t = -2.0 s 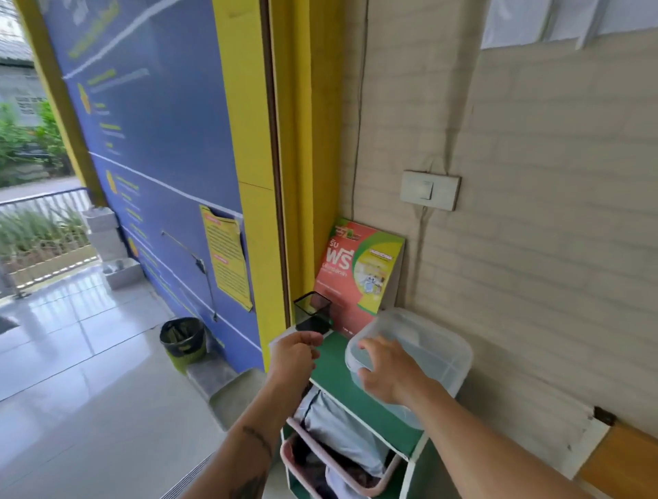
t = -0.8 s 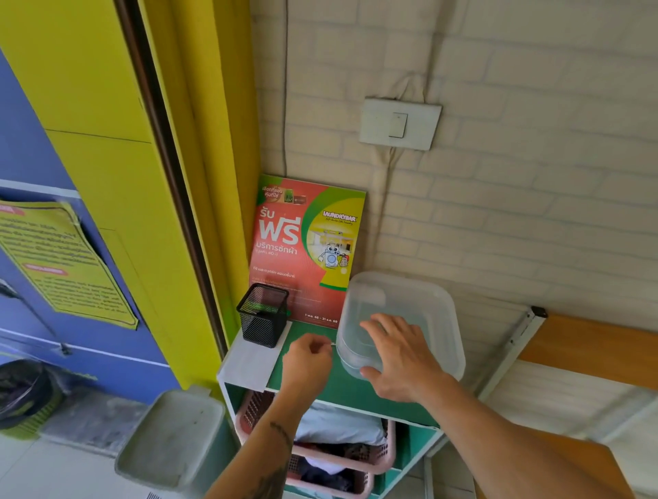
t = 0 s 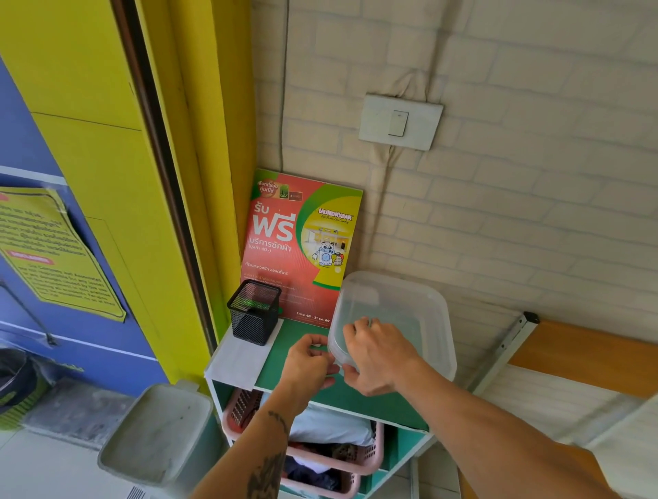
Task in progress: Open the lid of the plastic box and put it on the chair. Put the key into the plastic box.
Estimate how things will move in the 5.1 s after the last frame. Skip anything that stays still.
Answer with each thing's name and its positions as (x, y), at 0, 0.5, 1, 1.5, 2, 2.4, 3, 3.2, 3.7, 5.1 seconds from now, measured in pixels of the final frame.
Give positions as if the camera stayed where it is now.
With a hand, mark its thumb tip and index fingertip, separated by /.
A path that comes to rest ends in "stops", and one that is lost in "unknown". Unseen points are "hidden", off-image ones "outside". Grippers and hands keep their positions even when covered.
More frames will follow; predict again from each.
clear plastic box lid: (394, 324) (395, 321) (396, 321) (392, 325) (396, 313) (450, 311) (617, 424) (625, 468) outside (536, 491)
left hand: (330, 360)/(332, 348) (328, 360)/(331, 348) (322, 352)/(329, 337) (343, 322)/(347, 327) (354, 310)/(348, 303) (403, 317)/(391, 281) (584, 439)/(565, 385) (593, 481)/(574, 432) outside/(506, 484) (431, 360)/(441, 350)
right hand: (346, 364)/(356, 337) (354, 346)/(364, 327) (359, 344)/(363, 315) (434, 325)/(443, 322) (442, 309)/(454, 297) (493, 334)/(524, 313) outside outside outside (504, 360)/(504, 330)

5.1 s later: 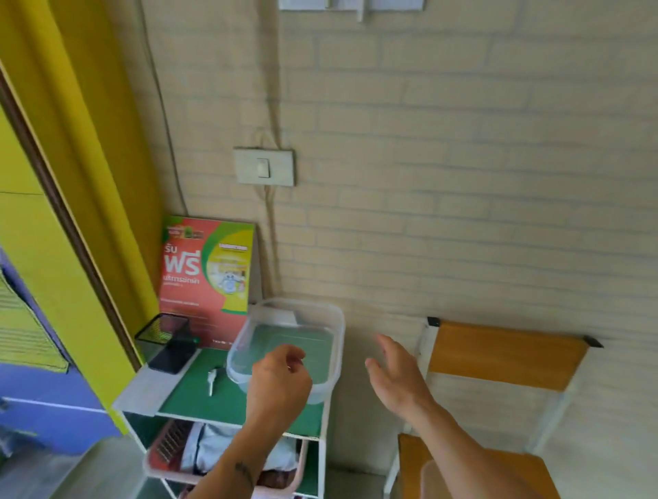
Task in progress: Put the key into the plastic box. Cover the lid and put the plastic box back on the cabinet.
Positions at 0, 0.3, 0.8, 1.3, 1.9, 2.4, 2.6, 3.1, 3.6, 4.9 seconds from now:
silver keys on a ring: (213, 380) (219, 375) (229, 367) (226, 374) (270, 322) (275, 342) (277, 349) (281, 367) stops
clear plastic box lid: (433, 479) (433, 479) (433, 479) (433, 479) (433, 479) (433, 479) (433, 479) (433, 479) (433, 479) (490, 424)
left hand: (293, 361)/(306, 352) (220, 356)/(229, 334) (222, 384)/(224, 357) (206, 375)/(218, 369) (255, 322)/(272, 320) (279, 339)/(296, 332) (281, 336)/(298, 330) (373, 369)/(392, 366) outside/(445, 488) (459, 425)/(448, 390)
right hand: (368, 356)/(377, 331) (326, 349)/(339, 328) (317, 355)/(331, 328) (319, 356)/(330, 328) (315, 356)/(331, 327) (315, 355)/(332, 327) (315, 353)/(331, 326) (428, 421)/(441, 397) outside (523, 438)/(541, 417)

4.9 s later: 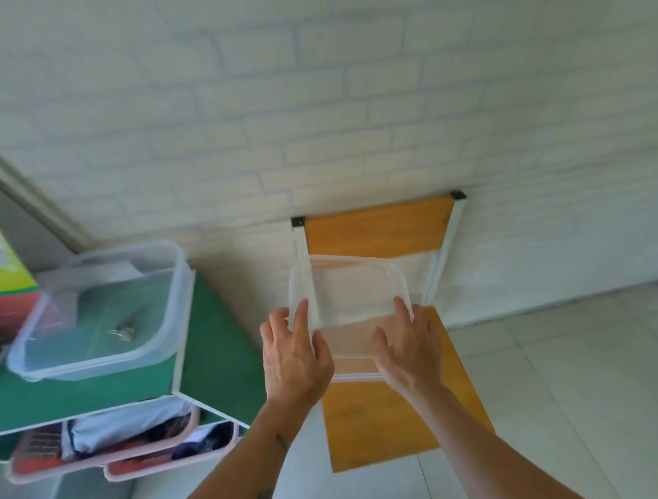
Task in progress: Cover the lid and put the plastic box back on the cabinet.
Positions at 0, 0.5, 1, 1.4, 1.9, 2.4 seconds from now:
clear plastic box lid: (351, 317) (154, 267) (63, 300) (82, 305) (88, 304) (100, 306)
left hand: (311, 333)/(300, 300) (97, 296)/(79, 254) (13, 318)/(12, 290) (46, 322)/(38, 297) (49, 324)/(42, 304) (75, 302)/(76, 262)
right hand: (375, 323)/(396, 294) (204, 263)/(228, 229) (95, 298)/(130, 278) (115, 306)/(147, 277) (120, 304)/(149, 275) (117, 290)/(143, 248)

